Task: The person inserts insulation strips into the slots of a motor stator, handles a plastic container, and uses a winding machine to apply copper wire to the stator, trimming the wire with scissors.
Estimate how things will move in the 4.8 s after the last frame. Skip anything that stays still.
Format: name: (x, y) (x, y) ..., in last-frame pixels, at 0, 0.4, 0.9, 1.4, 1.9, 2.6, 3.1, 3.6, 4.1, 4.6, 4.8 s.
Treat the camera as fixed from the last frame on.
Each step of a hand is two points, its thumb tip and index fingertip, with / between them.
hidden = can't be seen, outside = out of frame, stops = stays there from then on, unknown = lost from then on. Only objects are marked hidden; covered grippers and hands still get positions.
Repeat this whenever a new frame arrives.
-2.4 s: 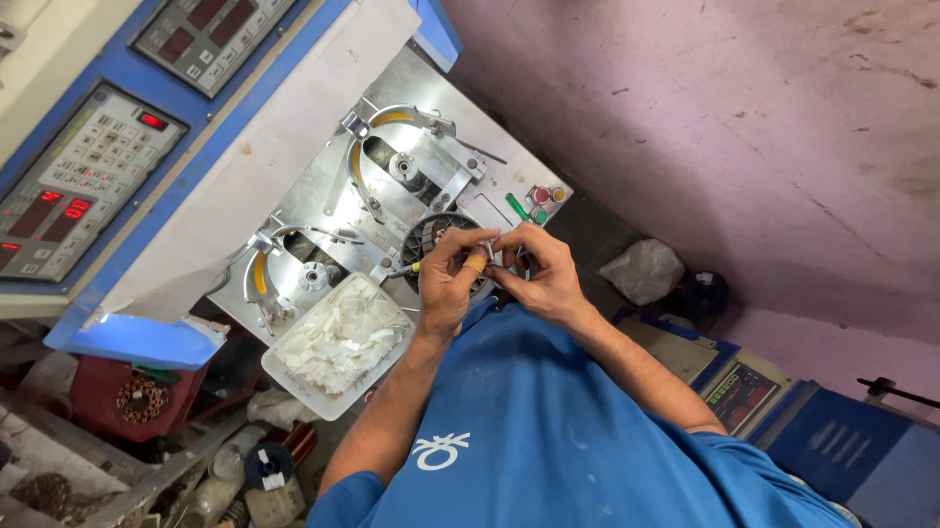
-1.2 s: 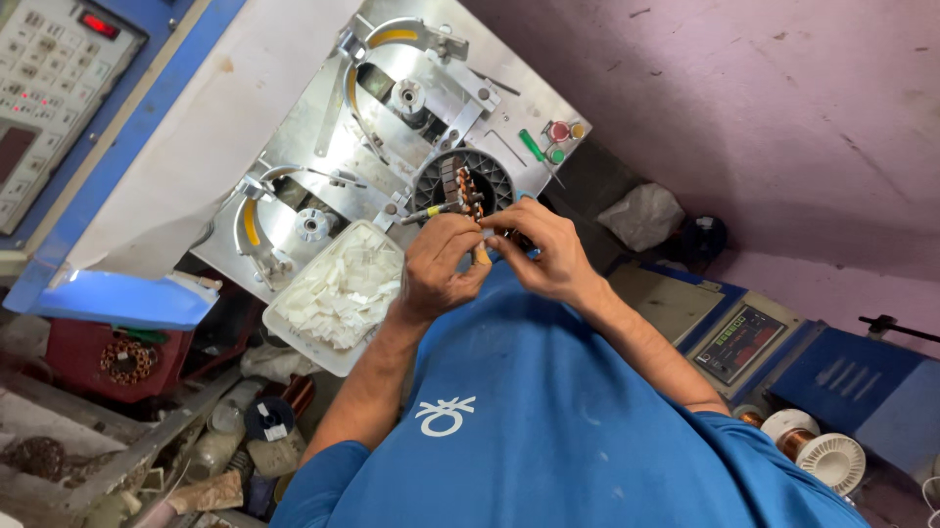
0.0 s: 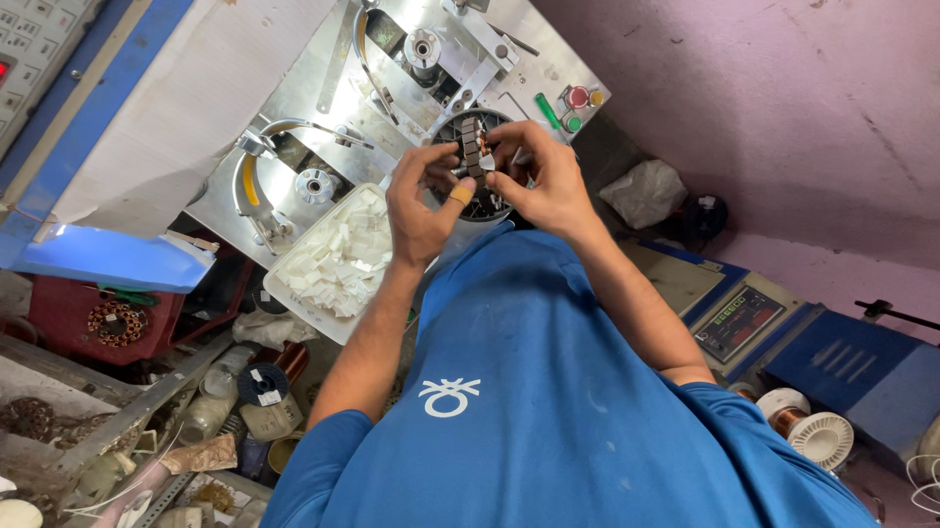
white insulation strip: hidden hidden hidden hidden (511, 201) (495, 199) (514, 203) (507, 204) (492, 209) (488, 145) (486, 149)
left hand: (469, 183)/(456, 148) (468, 176)/(462, 157) (463, 173)/(463, 159) (458, 174)/(445, 146) (495, 203)/(489, 197) (493, 200)/(491, 184) (507, 206)/(502, 199) (501, 213)/(498, 204) (486, 212)/(481, 213) (506, 216)/(476, 118) (510, 212)/(472, 134)
right hand: (494, 173)/(494, 147) (493, 160)/(494, 153) (489, 167)/(489, 157) (496, 171)/(490, 149) (508, 213)/(501, 146) (502, 209)/(510, 198) (524, 200)/(528, 194) (514, 212)/(523, 204) (495, 213)/(496, 190) (496, 152)/(497, 138) (496, 167)/(496, 155)

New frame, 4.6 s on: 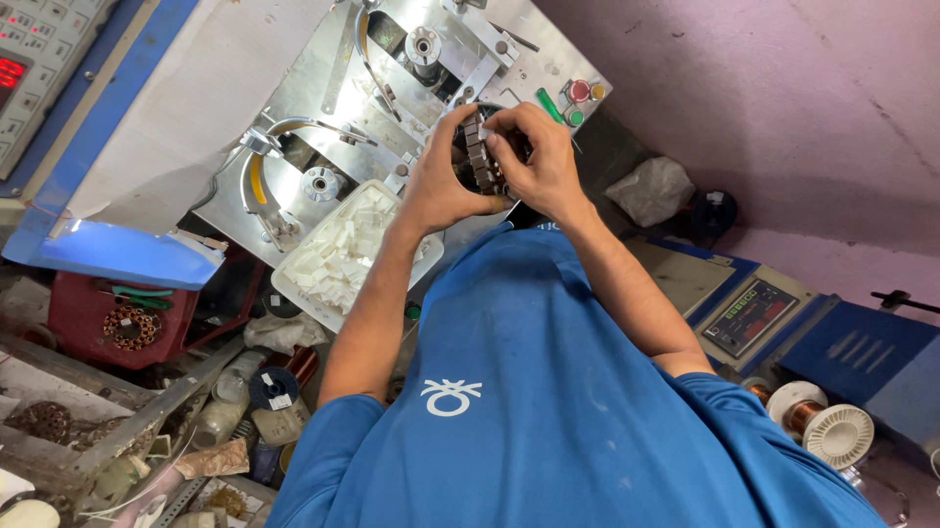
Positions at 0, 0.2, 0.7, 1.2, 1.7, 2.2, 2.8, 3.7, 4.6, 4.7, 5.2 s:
copper-wound motor stator with shaft: (479, 151) (474, 156) (470, 154) (463, 144) (469, 148) (465, 144) (466, 148) (467, 148) (462, 140) stops
white insulation strip: (483, 133) (482, 137) (478, 146) (475, 154) (481, 156) hidden hidden hidden hidden hidden hidden
white insulation strip: hidden hidden hidden hidden hidden hidden hidden hidden (487, 165) (489, 169) (506, 174)
left hand: (504, 205)/(471, 109) (509, 200)/(467, 123) (492, 190)/(457, 126) (466, 177)/(452, 160) (457, 169)/(456, 158) (460, 169)/(459, 158) (455, 171)/(458, 159) (459, 172)/(456, 161) (472, 167)/(473, 169) (477, 169)/(477, 171) (498, 184)/(491, 169)
right hand: (491, 139)/(492, 126) (493, 155)/(492, 142) (486, 161)/(482, 151) (483, 162)/(479, 137) (492, 159)/(492, 148) (488, 159)/(484, 150) (487, 157)/(484, 148) (485, 151)/(485, 144) (487, 194)/(492, 167) (486, 190)/(496, 173) (520, 177)/(518, 168)

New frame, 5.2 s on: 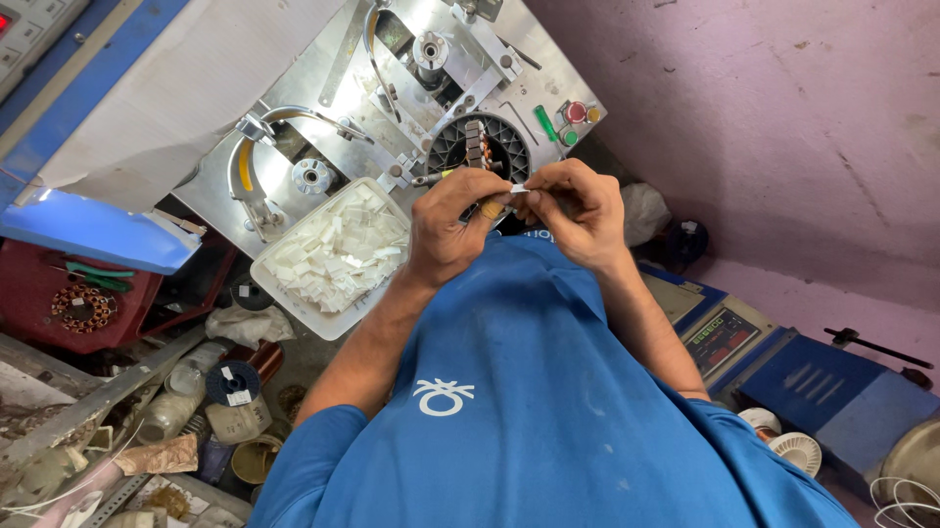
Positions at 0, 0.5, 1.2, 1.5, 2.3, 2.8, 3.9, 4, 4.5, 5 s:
copper-wound motor stator with shaft: (477, 148) (477, 148) (486, 166) (478, 166) (480, 159) (475, 158) (482, 165) stops
white insulation strip: (519, 189) (509, 210) (493, 152) (492, 154) (488, 162) hidden hidden hidden hidden hidden
left hand: (510, 197)/(506, 182) (502, 212)/(501, 207) (506, 217)/(486, 119) (514, 212)/(478, 129) (467, 176)/(466, 163) (465, 176)/(465, 167) (402, 252)/(391, 245) (405, 253)/(384, 248) (394, 220)/(395, 230) (451, 211)/(456, 204)
right hand: (531, 193)/(530, 184) (514, 214)/(519, 205) (500, 159)/(502, 144) (497, 167)/(494, 155) (499, 164)/(497, 158) (491, 172)/(488, 158) (520, 181)/(515, 161) (521, 180)/(517, 159) (481, 231)/(472, 214) (480, 221)/(481, 214)

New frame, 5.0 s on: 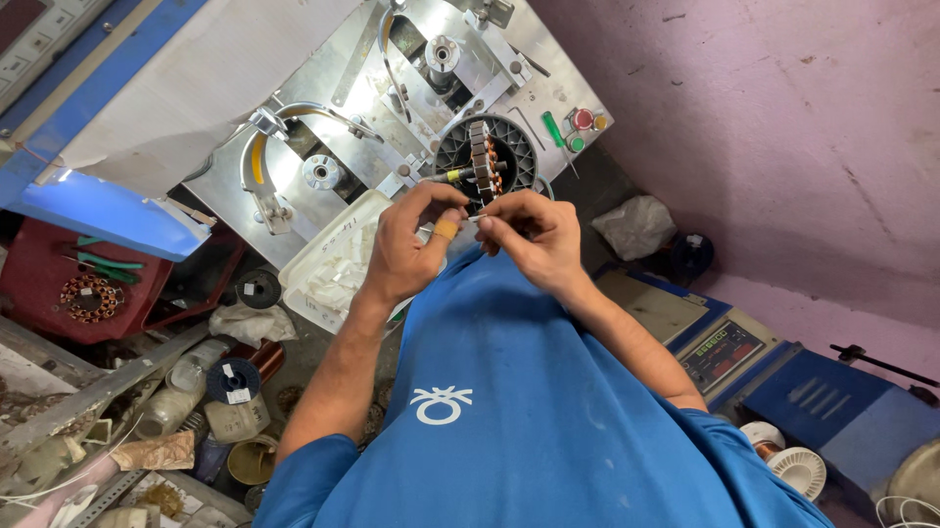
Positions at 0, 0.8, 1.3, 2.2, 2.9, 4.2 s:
copper-wound motor stator with shaft: (483, 161) (483, 161) (483, 161) (481, 172) (482, 176) (570, 186)
white insulation strip: (473, 219) (507, 217) (501, 170) hidden hidden hidden
left hand: (455, 211)/(459, 204) (498, 222)/(498, 217) (495, 195)/(493, 155) (515, 221)/(474, 131) (510, 223)/(469, 134) (582, 211)/(565, 170)
right hand: (483, 222)/(483, 215) (507, 224)/(514, 216) (508, 182)/(509, 158) (491, 155)/(495, 144) (494, 162)/(494, 155) (607, 218)/(572, 182)

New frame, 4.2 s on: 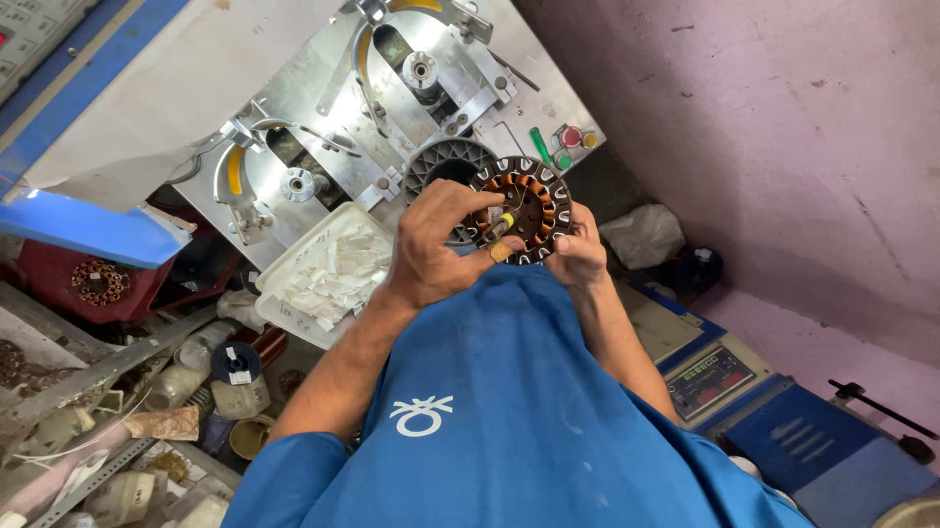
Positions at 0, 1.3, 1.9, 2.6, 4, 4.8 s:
copper-wound motor stator with shaft: (519, 210) (389, 231) (377, 200) (352, 193) (357, 178) (357, 178)
plastic container of insulation strips: (331, 276) (331, 276) (298, 269) (298, 268) (281, 333) (291, 302)
translucent lid marked 14-55: hidden hidden hidden hidden (214, 310) (207, 342)
left hand: (519, 241)/(498, 201) (338, 334)/(327, 336) (230, 305)/(181, 285) (207, 298)/(191, 268) (86, 313)/(158, 295) (89, 338)/(105, 299)
right hand: (560, 242)/(530, 202) (446, 225)/(428, 202) (432, 184)/(422, 176) (408, 174)/(427, 181) (286, 293)/(257, 294) (264, 255)/(251, 231)

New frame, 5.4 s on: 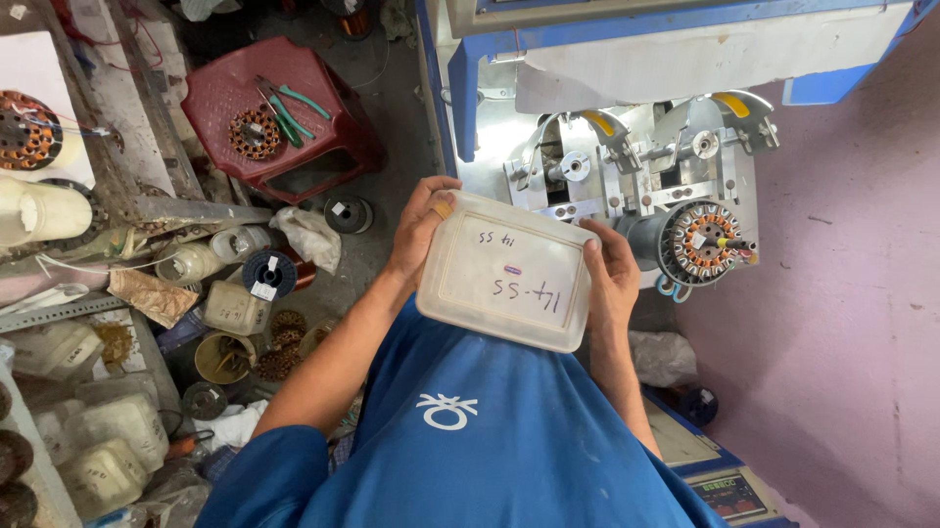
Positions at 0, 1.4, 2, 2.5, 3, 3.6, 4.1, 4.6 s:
plastic container of insulation strips: (507, 276) (476, 261) (480, 267) (490, 266) (490, 269) (396, 224) (320, 158) (263, 95)
translucent lid marked 14-55: (508, 270) (476, 254) (480, 260) (489, 260) (490, 263) (397, 217) (303, 147) (250, 91)
left hand: (448, 198)/(458, 187) (390, 194)/(418, 190) (403, 203)/(415, 205) (424, 204)/(422, 199) (438, 214)/(424, 191) (341, 216)/(354, 188) (289, 166)/(304, 179) (245, 101)/(289, 105)
right hand: (589, 243)/(590, 225) (550, 195)/(529, 190) (542, 224)/(534, 186) (546, 223)/(545, 200) (568, 222)/(569, 202) (452, 250)/(477, 229) (417, 244)/(426, 230) (450, 307)/(459, 296)

